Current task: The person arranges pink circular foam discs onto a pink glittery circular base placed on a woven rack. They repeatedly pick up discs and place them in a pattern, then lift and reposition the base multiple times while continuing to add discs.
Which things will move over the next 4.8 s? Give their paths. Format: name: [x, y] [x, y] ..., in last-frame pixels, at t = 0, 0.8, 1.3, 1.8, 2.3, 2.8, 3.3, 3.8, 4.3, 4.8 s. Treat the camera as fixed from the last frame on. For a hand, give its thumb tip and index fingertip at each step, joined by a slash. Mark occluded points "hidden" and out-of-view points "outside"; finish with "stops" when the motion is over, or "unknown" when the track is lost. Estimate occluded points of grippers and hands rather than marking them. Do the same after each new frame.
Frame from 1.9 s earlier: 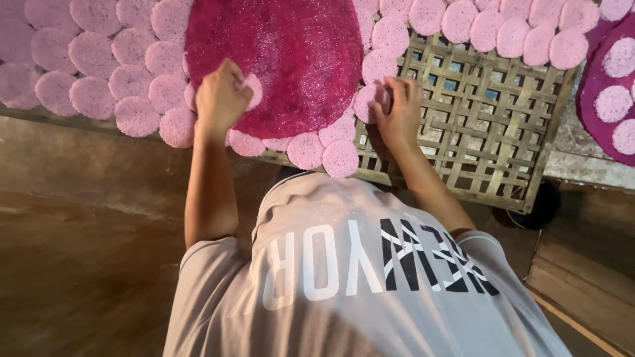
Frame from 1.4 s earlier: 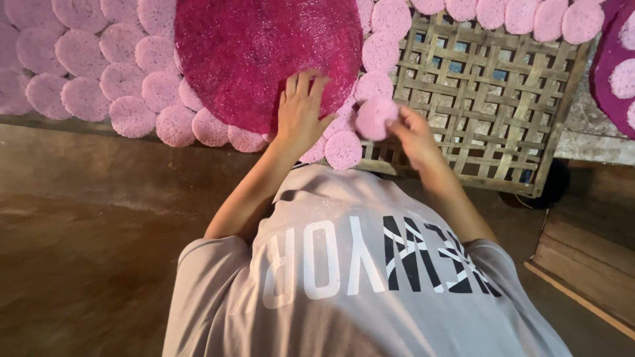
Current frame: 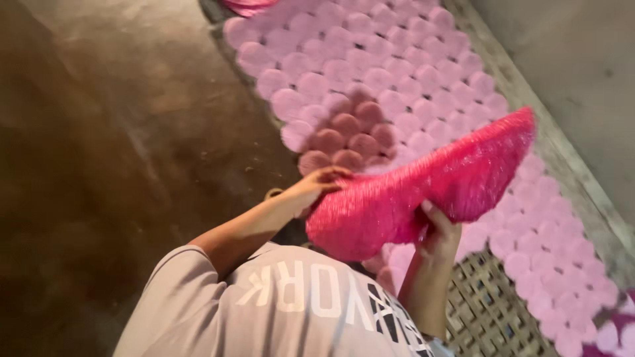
dark red round mesh sheet: [422, 188] [322, 14] [285, 9] stops
magenta round mesh sheet: hidden outside outside outside outside outside outside [294, 16] [420, 178] [491, 190]
left hand: [341, 184]/[351, 175] [105, 114]/[106, 106] [169, 14]/[173, 9] outside outside outside outside [349, 11]/outside [442, 130]/[452, 136] [453, 144]/[468, 138]
right hand: [426, 203]/[435, 185] [368, 26]/[369, 28] [351, 4]/[358, 19] outside/[368, 0] outside outside outside [373, 144]/[378, 138] [452, 255]/[455, 250] [476, 239]/[485, 238]

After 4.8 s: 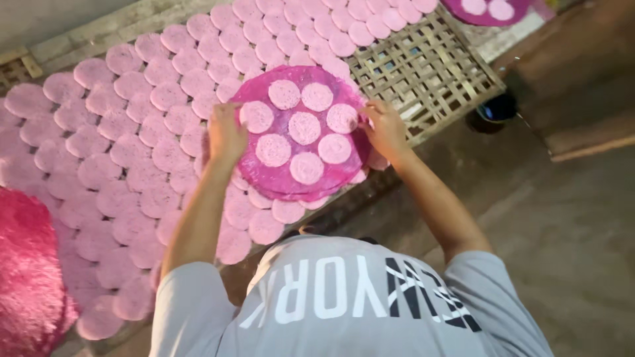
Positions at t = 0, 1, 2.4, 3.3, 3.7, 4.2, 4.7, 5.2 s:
magenta round mesh sheet: [298, 131] [205, 203] stops
pink disc: [334, 149] [324, 218] [308, 225] stops
pink disc: [316, 96] hidden [289, 154] [303, 126] stops
pink disc: [305, 127] [305, 127] [305, 127] [307, 154] [339, 116] [331, 122] stops
pink disc: [285, 94] [285, 94] [285, 94] [285, 94] [176, 189] [299, 143] [356, 102] [362, 118]
pink disc: [256, 116] [256, 116] [256, 116] [256, 116] [256, 116] [256, 116] [181, 220] [287, 152]
left hand: [244, 125]/[240, 108] [238, 158]/[232, 162] [282, 172]/[269, 158] [253, 183]/[239, 174] [173, 189]/[140, 190] [275, 169]/[257, 157] [177, 213]/[160, 203] [291, 162]/[273, 152]
right hand: [358, 127]/[359, 118] [323, 215]/[314, 205] [309, 137]/[302, 137] [315, 146]/[314, 136] [342, 116]/[341, 101] [311, 132]/[304, 133] [358, 105]/[359, 86] [305, 135]/[293, 138]

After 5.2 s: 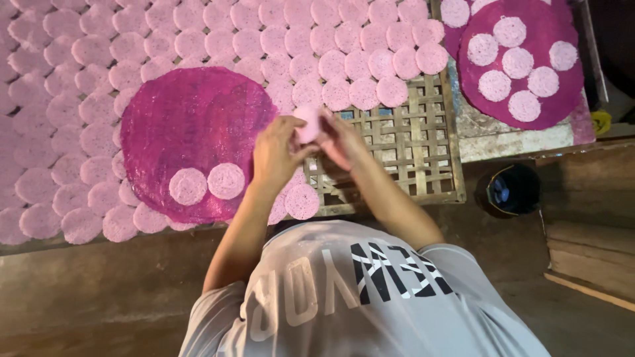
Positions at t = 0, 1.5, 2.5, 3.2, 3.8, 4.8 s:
magenta round mesh sheet: [198, 144] [198, 144] [198, 144] [97, 196] [62, 210] [62, 210]
pink disc: [308, 124] [388, 153] [388, 153] [388, 153] [388, 153] hidden
pink disc: [226, 180] [357, 128] [268, 198] [268, 198] hidden hidden
pink disc: [188, 185] [172, 202] [306, 196] [281, 218] hidden hidden
pink disc: hidden hidden hidden [243, 182] [270, 143] [319, 218]
pink disc: hidden hidden hidden [209, 177] [209, 177] [341, 219]
left hand: [306, 142]/[291, 123] [176, 196]/[153, 182] [222, 201]/[190, 182] [4, 224]/[9, 219] [165, 184]/[160, 172] [296, 225]/[291, 201]
right hand: [332, 114]/[319, 111] [372, 125]/[377, 108] [312, 189]/[308, 176] [294, 198]/[290, 184] [291, 134]/[285, 132] [354, 211]/[354, 196]

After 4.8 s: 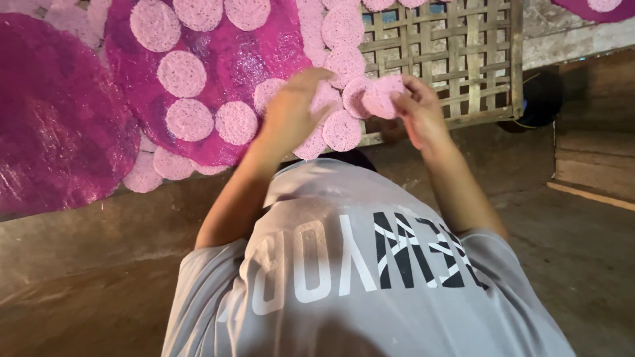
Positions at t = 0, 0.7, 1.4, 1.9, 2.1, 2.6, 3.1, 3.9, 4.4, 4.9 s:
pink disc: [385, 97] [374, 107] [359, 120] stops
pink disc: [271, 97] [349, 90] [361, 12] [361, 20] stops
pink disc: [247, 10] [247, 10] [239, 5] [356, 51] [359, 51] [359, 55] [367, 69] [358, 62] [358, 62] [364, 50]
pink disc: [198, 9] [198, 9] [198, 9] outside outside [202, 9] [293, 39] [389, 87] [375, 90] [370, 91]
pink disc: [236, 123] [236, 123] [236, 123] [236, 123] [236, 123] [236, 123] [236, 123] [236, 123] [222, 116] [427, 100]
left hand: [331, 110]/[327, 78] [334, 108]/[332, 87] [233, 9]/outside [227, 17]/outside [193, 4]/outside [191, 3]/outside [285, 41]/[283, 36] [251, 97]/[241, 68] [231, 117]/[224, 106] [374, 78]/[376, 57]
right hand: [391, 96]/[389, 81] [370, 95]/[352, 92] [362, 25]/outside [378, 41]/[374, 34] [360, 74]/[362, 66] [357, 71]/[360, 66] [380, 63]/[385, 49] [391, 87]/[389, 67] [370, 97]/[376, 71] [432, 101]/[432, 88]

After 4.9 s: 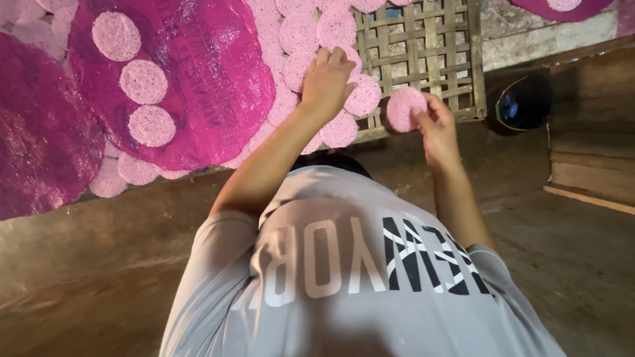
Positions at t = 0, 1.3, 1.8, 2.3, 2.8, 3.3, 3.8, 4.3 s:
magenta round mesh sheet with lettering: [174, 74] [174, 74] [174, 74] [174, 74] [174, 74] [174, 74] [189, 63] [260, 33]
pink disc: [344, 61] hidden [328, 83] [328, 83] [328, 83] [328, 83] [328, 83] hidden
pink disc: [407, 109] [354, 133] stops
pink disc: [116, 36] [137, 19] [355, 51] [364, 46] [353, 47] [356, 44] [356, 44] hidden
pink disc: [144, 81] hidden [138, 82] [140, 86] [225, 52] [380, 42] [391, 35] [391, 35]
pink disc: [152, 126] [152, 126] [152, 126] [152, 126] [152, 126] [144, 113] [185, 102] [352, 77]
left hand: [354, 88]/[355, 68] [158, 36]/[146, 24] [159, 80]/[128, 60] [129, 90]/[125, 82] [233, 69]/[229, 50] [156, 110]/[124, 89] [200, 109]/[193, 97] [301, 117]/[290, 82]
right hand: [413, 111]/[412, 98] [324, 97]/[324, 79] [356, 52]/[357, 37] [358, 48]/[365, 29] [338, 54]/[345, 40] [387, 46]/[391, 33] [361, 61]/[366, 49] [357, 88]/[358, 73]

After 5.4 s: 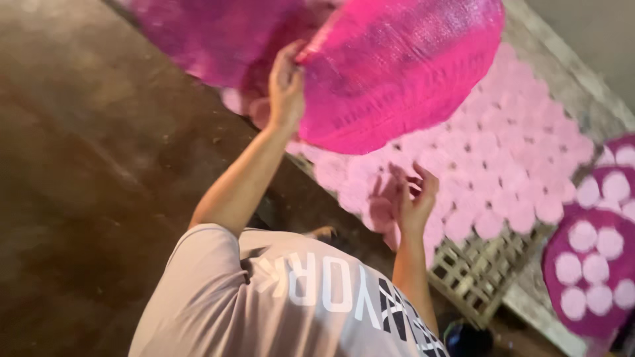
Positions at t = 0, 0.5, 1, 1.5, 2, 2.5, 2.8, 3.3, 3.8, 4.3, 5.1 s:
dark red round mesh sheet: hidden outside outside [178, 38] hidden hidden hidden hidden hidden hidden hidden
magenta round mesh sheet: [213, 32] [317, 71] [271, 110] outside [264, 108] stops
magenta round mesh sheet with lettering: [397, 69] [277, 53] [291, 94] outside [259, 101] stops
left hand: [302, 71]/[303, 43] [229, 79]/[223, 58] [185, 59]/[173, 37] [181, 49]/[160, 22] outside outside outside outside outside outside outside
right hand: [405, 178]/[416, 166] [337, 53]/[358, 51] [346, 61]/[359, 53] outside [347, 62]/[360, 47] outside outside outside outside outside outside

